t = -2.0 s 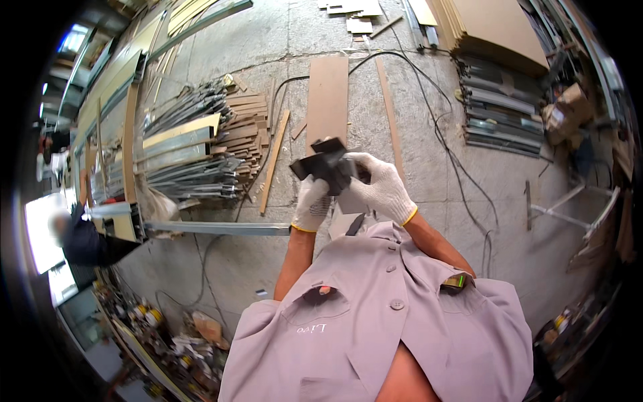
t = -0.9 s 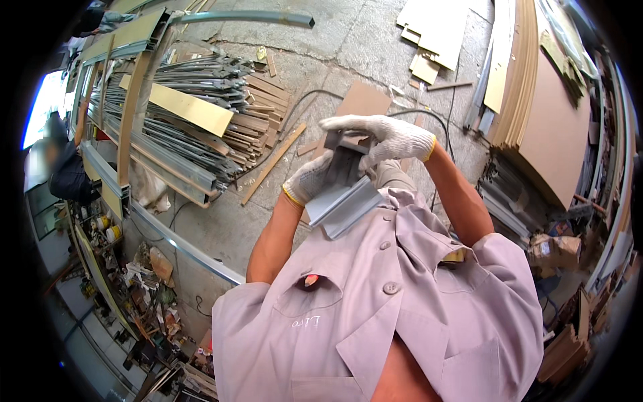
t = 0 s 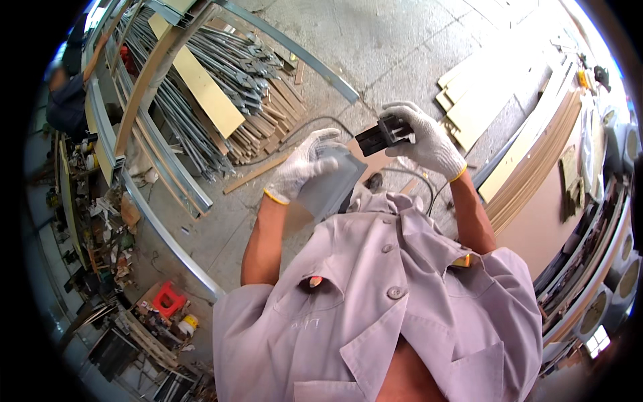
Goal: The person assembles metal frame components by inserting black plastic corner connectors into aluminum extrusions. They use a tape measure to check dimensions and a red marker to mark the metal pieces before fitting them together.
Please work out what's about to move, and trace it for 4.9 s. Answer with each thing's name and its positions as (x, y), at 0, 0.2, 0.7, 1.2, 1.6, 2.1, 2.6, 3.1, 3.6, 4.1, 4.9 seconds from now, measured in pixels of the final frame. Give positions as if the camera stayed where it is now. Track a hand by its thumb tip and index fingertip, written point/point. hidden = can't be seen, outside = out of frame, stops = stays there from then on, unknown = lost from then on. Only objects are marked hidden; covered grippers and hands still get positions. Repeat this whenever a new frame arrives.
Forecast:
black plastic corner connector: (383, 136) (358, 105) (313, 79) (296, 41) (273, 29) (236, 63) (227, 60) (234, 55) (230, 49) (228, 27) (233, 1)
short grey aluminum extrusion: (332, 184) (306, 145) (278, 98) (278, 56) (259, 66) (229, 94) (221, 90) (229, 86) (222, 76) (222, 64) (225, 31)
left hand: (336, 164)/(339, 136) (311, 132)/(304, 101) (291, 112)/(270, 71) (295, 55)/(272, 37) (260, 40)/(266, 43) (223, 70)/(236, 72) (216, 73)/(229, 70) (223, 71)/(235, 71) (214, 54)/(228, 55) (218, 53)/(229, 48) (202, 39)/(227, 34)
right hand: (389, 154)/(386, 115) (365, 126)/(359, 85) (324, 90)/(313, 59) (298, 53)/(293, 40) (285, 10)/(280, 25) (238, 52)/(247, 61) (225, 50)/(239, 62) (229, 47)/(245, 60) (224, 39)/(237, 50) (223, 42)/(233, 30) (226, 14)/(239, 3)

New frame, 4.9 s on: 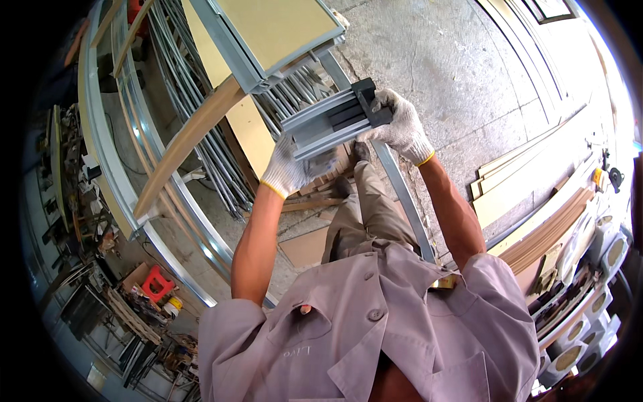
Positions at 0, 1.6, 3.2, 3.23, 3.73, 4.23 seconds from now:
black plastic corner connector: (368, 105) (340, 57) (368, 39) (368, 38) (356, 48) (345, 55)
short grey aluminum extrusion: (325, 124) (303, 78) (308, 70) (308, 69) (314, 68) (295, 77)
left hand: (285, 120)/(326, 129) (279, 97)/(287, 85) (294, 85)/(307, 69) (295, 85)/(308, 69) (290, 81)/(303, 74) (265, 89)/(283, 79)
right hand: (356, 139)/(372, 110) (342, 74)/(344, 71) (382, 48)/(369, 45) (380, 48)/(368, 45) (355, 59)/(357, 72) (335, 72)/(338, 66)

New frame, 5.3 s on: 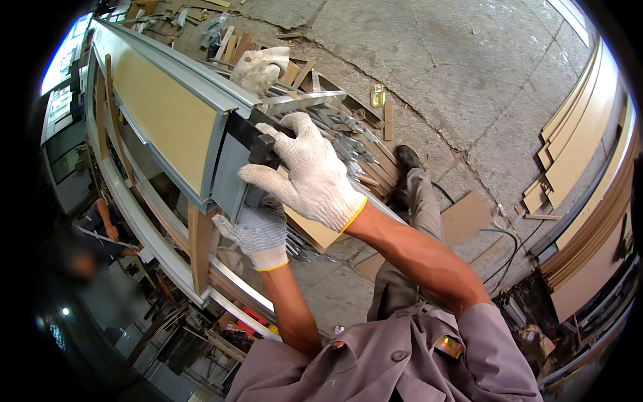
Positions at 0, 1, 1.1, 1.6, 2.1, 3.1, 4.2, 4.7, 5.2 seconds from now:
black plastic corner connector: (255, 138) (248, 138) (249, 139) (251, 133) (288, 89) (267, 83) (272, 113) (260, 121) (258, 132)
short grey aluminum extrusion: (233, 176) (226, 180) (226, 180) (238, 177) (249, 158) (232, 159) (254, 153) (242, 156) (234, 171)
left hand: (209, 210)/(236, 169) (219, 200)/(237, 170) (216, 199)/(235, 169) (221, 200)/(237, 168) (241, 188)/(252, 161) (231, 191)/(259, 149) (246, 183)/(258, 160) (224, 188)/(239, 160) (216, 209)/(232, 173)
right hand: (247, 178)/(265, 129) (237, 177)/(261, 131) (237, 178)/(260, 129) (249, 168)/(260, 123) (282, 112)/(297, 90) (262, 107)/(278, 63) (271, 139)/(285, 111) (252, 155)/(266, 123) (248, 174)/(284, 105)

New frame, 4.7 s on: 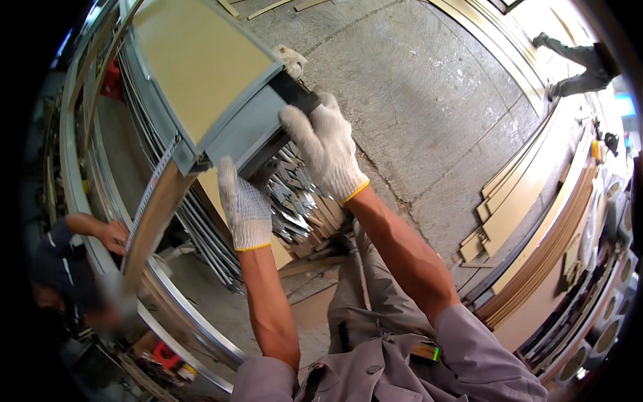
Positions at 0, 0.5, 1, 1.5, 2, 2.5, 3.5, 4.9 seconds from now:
black plastic corner connector: (296, 94) (285, 106) (287, 106) (299, 86) (311, 70) (313, 71) (325, 60) (321, 62)
short grey aluminum extrusion: (246, 131) (224, 148) (235, 149) (265, 130) (249, 129) (250, 127) (258, 123) (259, 122)
left hand: (219, 154)/(235, 137) (197, 177)/(219, 152) (213, 175)/(236, 150) (252, 154)/(256, 143) (241, 154)/(250, 131) (238, 154)/(254, 140) (269, 137)/(266, 135) (268, 136)/(268, 130)
right hand: (282, 118)/(292, 102) (267, 137)/(310, 95) (273, 139)/(302, 97) (302, 92)/(300, 89) (318, 71)/(312, 78) (319, 68)/(309, 72) (337, 62)/(322, 69) (335, 69)/(320, 74)

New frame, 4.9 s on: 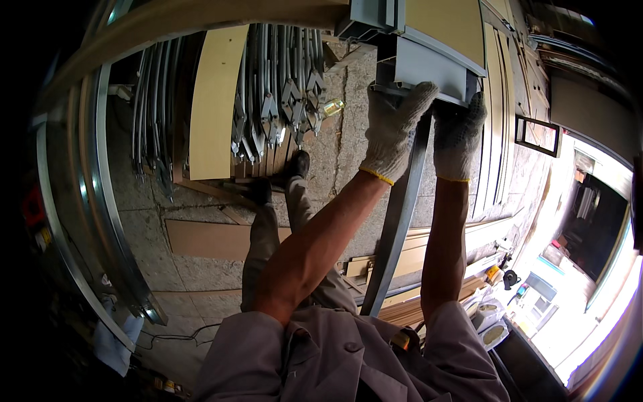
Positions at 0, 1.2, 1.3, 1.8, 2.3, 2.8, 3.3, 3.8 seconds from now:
black plastic corner connector: (472, 86) (457, 99) (460, 116) (426, 153) (420, 158) (425, 159) (446, 110) (446, 97)
short grey aluminum extrusion: (427, 70) (418, 74) (409, 73) (411, 67) stops
left hand: (432, 90)/(411, 77) (396, 78)/(393, 66) (388, 76)/(385, 64) (397, 69)/(387, 59) (395, 60)/(384, 51) (400, 56)/(382, 47) (399, 53)/(388, 52) (398, 56)/(391, 53)
right hand: (478, 103)/(457, 86) (473, 111)/(450, 96) (480, 128)/(460, 111) (448, 163)/(428, 150) (441, 168)/(424, 154) (446, 170)/(425, 156) (465, 127)/(442, 107) (468, 115)/(440, 96)

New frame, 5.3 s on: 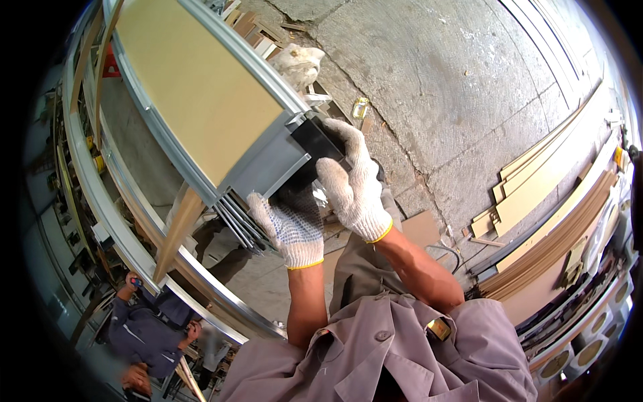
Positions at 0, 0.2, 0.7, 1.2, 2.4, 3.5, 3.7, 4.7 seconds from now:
black plastic corner connector: (314, 148) (314, 158) (341, 185) (384, 184) (411, 244) (331, 279) (334, 278) (205, 319)
short grey aluminum extrusion: (269, 168) (265, 171) (271, 161) (274, 154) (292, 273) (292, 299) (292, 311) (248, 313)
left hand: (247, 193)/(271, 163) (246, 193)/(262, 165) (249, 191)/(266, 163) (258, 181)/(269, 150) (293, 285)/(289, 269) (294, 320)/(293, 306) (334, 321)/(341, 319) (247, 324)/(244, 308)
right hand: (316, 165)/(328, 129) (323, 170)/(339, 130) (350, 192)/(351, 159) (393, 205)/(386, 182) (448, 228)/(422, 205) (334, 347)/(330, 315) (333, 343)/(331, 311) (270, 341)/(261, 326)

